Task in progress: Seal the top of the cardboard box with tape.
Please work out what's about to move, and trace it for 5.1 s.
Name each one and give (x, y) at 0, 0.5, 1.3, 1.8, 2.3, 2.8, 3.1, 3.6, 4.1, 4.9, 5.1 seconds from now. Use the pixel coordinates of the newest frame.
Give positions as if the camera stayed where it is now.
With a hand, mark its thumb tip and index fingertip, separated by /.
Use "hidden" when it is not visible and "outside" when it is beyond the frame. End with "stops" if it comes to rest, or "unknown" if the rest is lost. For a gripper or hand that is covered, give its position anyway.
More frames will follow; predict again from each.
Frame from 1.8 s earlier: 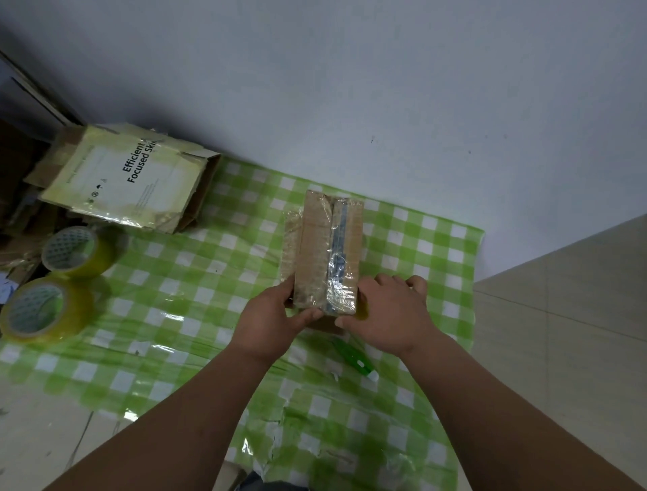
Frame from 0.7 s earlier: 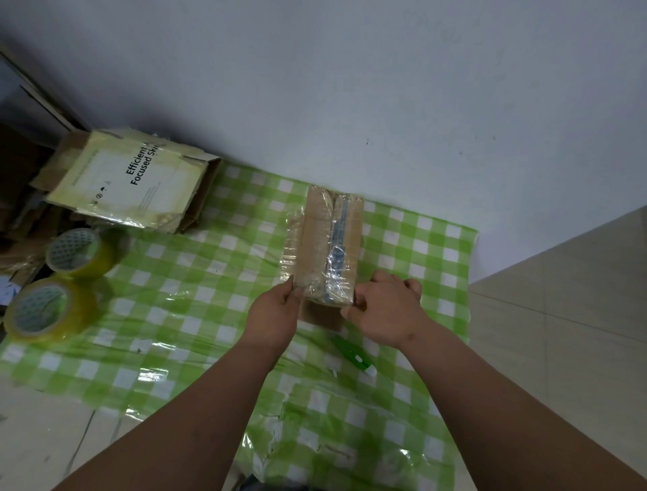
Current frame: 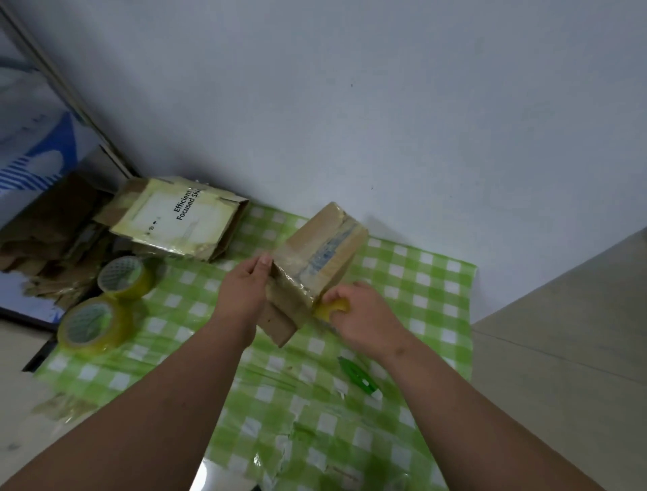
small brown cardboard box: (315, 263) (313, 276) (312, 278) (317, 276) stops
yellowish packing tape roll: (333, 308) (302, 349) (292, 363) (299, 357) (303, 363) (302, 362) stops
green utility knife: (359, 377) (359, 377) (359, 377) (357, 377) (355, 377) (322, 323) (298, 322) (293, 321) (302, 319) hidden hidden
left hand: (265, 252)/(276, 255) (293, 326)/(265, 263) (283, 310)/(270, 250) (287, 307)/(284, 316) (286, 330)/(284, 326) (287, 329)/(284, 326) (290, 331)/(288, 327) (291, 331)/(289, 328) (293, 330)/(292, 325) (295, 335)/(291, 331) (296, 335)/(293, 330)
right hand: (330, 312)/(317, 301) (298, 343)/(310, 318) (293, 358)/(296, 366) (341, 355)/(336, 353) (367, 382)/(367, 374) (322, 327)/(324, 325) (301, 321)/(302, 318) (295, 318)/(294, 317) (309, 317)/(308, 318) (321, 326)/(322, 316) (292, 329)/(300, 333)

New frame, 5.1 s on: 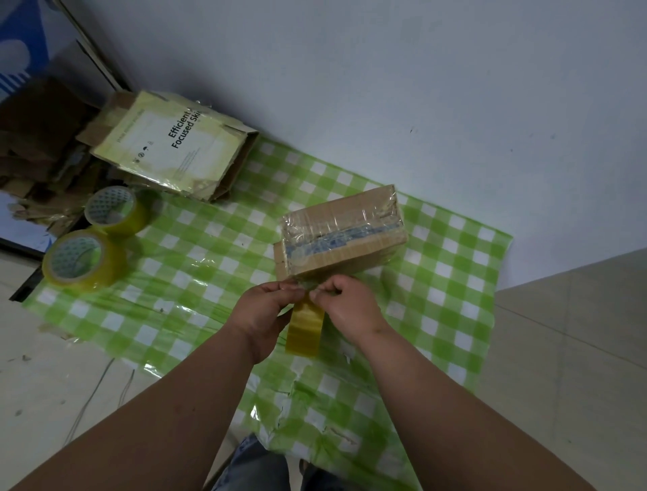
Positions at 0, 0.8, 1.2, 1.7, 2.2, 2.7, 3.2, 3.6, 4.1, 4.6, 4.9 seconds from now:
small brown cardboard box: (342, 233) (339, 229) (336, 231) (333, 229) (313, 218) (313, 236) (313, 232) (319, 232) stops
yellowish packing tape roll: (305, 325) (304, 327) (356, 307) (362, 290) (333, 336) (357, 330) (339, 326) (350, 327) (352, 339) (357, 311) (399, 306)
left hand: (305, 295)/(302, 290) (303, 272)/(303, 233) (287, 269)/(299, 227) (300, 233)/(289, 221) (258, 179)/(266, 155) (280, 189)/(259, 174) (303, 236)/(304, 207) (351, 255)/(349, 247) (339, 273)/(325, 280) (297, 259)/(290, 264) (274, 245)/(267, 249)
right hand: (302, 289)/(311, 295) (313, 292)/(313, 299) (365, 268)/(369, 278) (380, 245)/(384, 258) (339, 282)/(347, 292) (360, 279)/(364, 284) (346, 272)/(350, 285) (349, 268)/(355, 282) (346, 277)/(345, 267) (384, 312)/(377, 305) (403, 279)/(419, 298)

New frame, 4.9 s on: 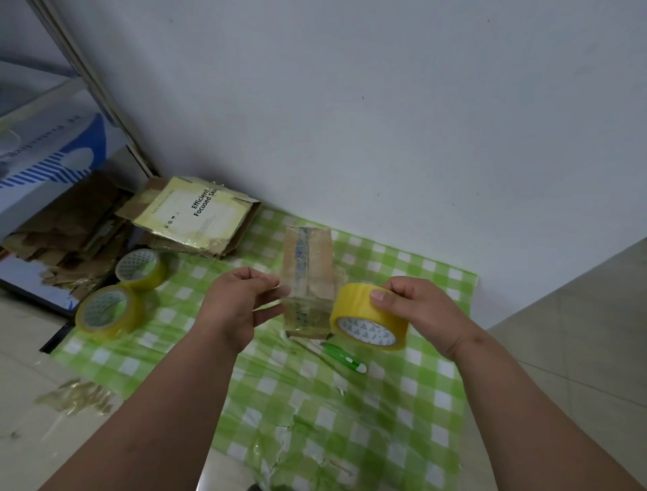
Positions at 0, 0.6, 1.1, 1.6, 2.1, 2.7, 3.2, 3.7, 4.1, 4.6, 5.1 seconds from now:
small brown cardboard box: (308, 278) (308, 278) (308, 278) (308, 278) (308, 278) (311, 269) (309, 272) (309, 272) (308, 278) (304, 288) (306, 252)
yellowish packing tape roll: (369, 317) (393, 307) (380, 308) (362, 319) (343, 316) (352, 308) (351, 309) (349, 310) (349, 318) (332, 316) (315, 314)
left hand: (274, 281)/(269, 282) (261, 289)/(260, 287) (255, 291)/(255, 292) (274, 301)/(271, 309) (281, 308)/(278, 298) (293, 308)/(292, 293) (289, 308)/(284, 280) (296, 305)/(294, 273) (298, 315)/(297, 287) (297, 332)/(291, 309) (267, 283)/(276, 253)
right hand: (368, 294)/(385, 312) (369, 274)/(384, 293) (360, 281)/(365, 290) (345, 290)/(356, 304) (342, 296)/(338, 298) (329, 317)/(340, 306) (332, 315)/(344, 319) (321, 310)/(343, 317) (323, 320)/(343, 325) (312, 334)/(332, 337) (313, 312)/(306, 307)

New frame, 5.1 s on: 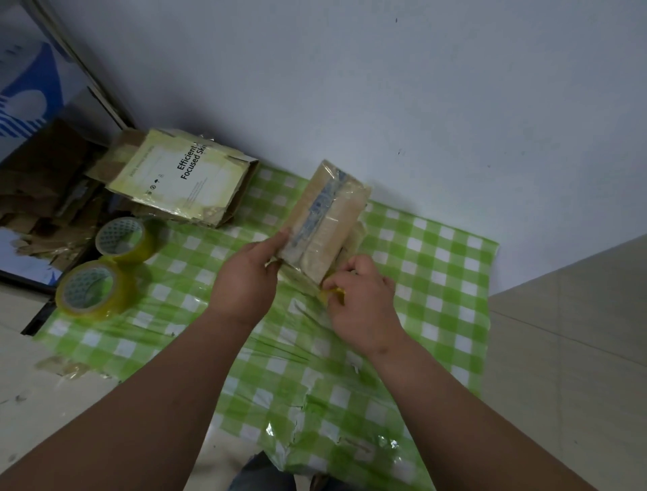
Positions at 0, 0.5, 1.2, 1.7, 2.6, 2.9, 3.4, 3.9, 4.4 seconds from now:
small brown cardboard box: (323, 227) (322, 246) (323, 250) stops
yellowish packing tape roll: (332, 296) (314, 319) (310, 337) (311, 343) (318, 340) (318, 340) (319, 339) (316, 342) (307, 345)
green utility knife: (361, 333) (361, 333) (361, 333) (361, 333) (350, 331) (353, 310) (310, 303) (301, 303) (335, 287)
left hand: (275, 260)/(284, 225) (309, 297)/(278, 234) (301, 293)/(279, 233) (298, 292)/(275, 245) (306, 329)/(301, 315) (304, 327)/(302, 314) (303, 319)/(305, 314) (301, 317)/(301, 311) (294, 319)/(295, 314)
right hand: (329, 294)/(321, 287) (314, 309)/(320, 299) (313, 321)/(314, 336) (319, 340)/(314, 342) (368, 339)/(363, 329) (358, 320)/(361, 311) (321, 301)/(317, 299) (305, 295)/(304, 298) (347, 283)/(345, 290)

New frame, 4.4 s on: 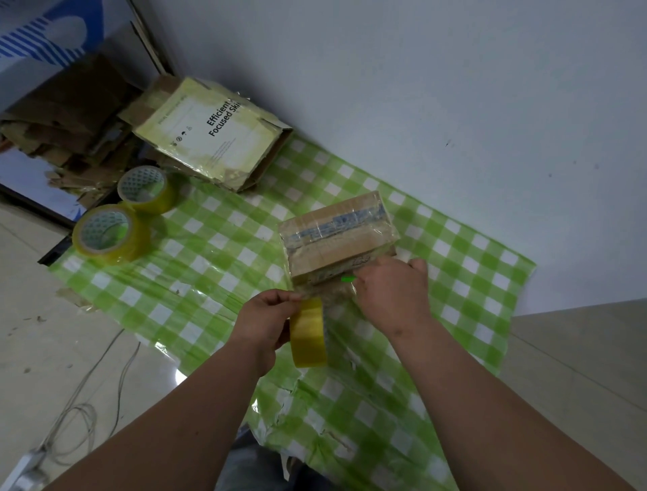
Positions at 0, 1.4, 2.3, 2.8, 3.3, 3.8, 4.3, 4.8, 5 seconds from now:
small brown cardboard box: (338, 238) (336, 237) (325, 239) (323, 245) (325, 253) stops
yellowish packing tape roll: (308, 332) (326, 332) (355, 296) (351, 305) (352, 321) (337, 340) (331, 345) (308, 366) (288, 353)
green utility knife: (349, 279) hidden (368, 318) stops
left hand: (300, 303)/(302, 298) (298, 282)/(299, 249) (280, 262)/(291, 223) (294, 250)/(272, 222) (347, 284)/(347, 276) (328, 297)/(323, 290) (316, 334)/(325, 326) (290, 343)/(290, 351) (264, 346)/(264, 350)
right hand: (362, 277)/(358, 284) (332, 297)/(330, 304) (366, 245)/(370, 254) (365, 260)/(366, 270) (350, 282)/(351, 291) (340, 318)/(379, 272) (327, 348)/(336, 308) (299, 359)/(310, 326) (273, 359)/(286, 327)

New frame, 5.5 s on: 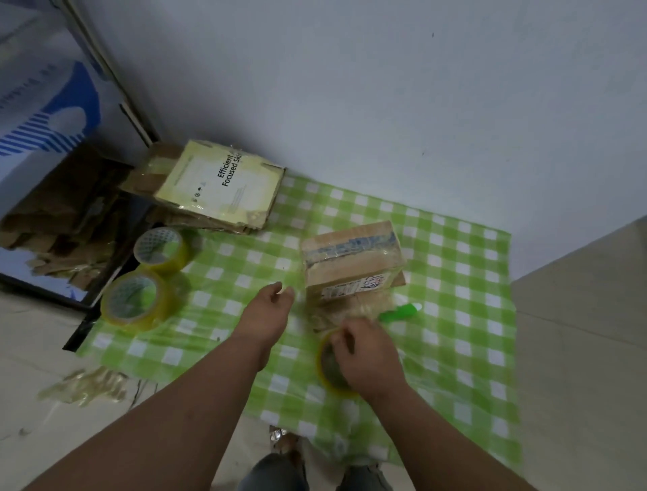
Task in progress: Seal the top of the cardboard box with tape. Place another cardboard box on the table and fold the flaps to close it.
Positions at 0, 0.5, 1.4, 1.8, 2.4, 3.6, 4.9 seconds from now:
small brown cardboard box: (352, 265) (347, 260) (349, 265) (349, 262) (363, 224) (364, 238) (315, 194)
left hand: (291, 284)/(280, 280) (311, 234)/(296, 235) (304, 230)/(311, 257) (308, 217)/(311, 242) (326, 239)/(332, 215) (354, 234)/(324, 228) (218, 227)/(240, 176)
right hand: (332, 335)/(337, 336) (391, 233)/(409, 216) (384, 231)/(389, 222) (392, 222)/(392, 233) (408, 228)/(415, 215) (380, 257)/(383, 254) (324, 211)/(349, 214)

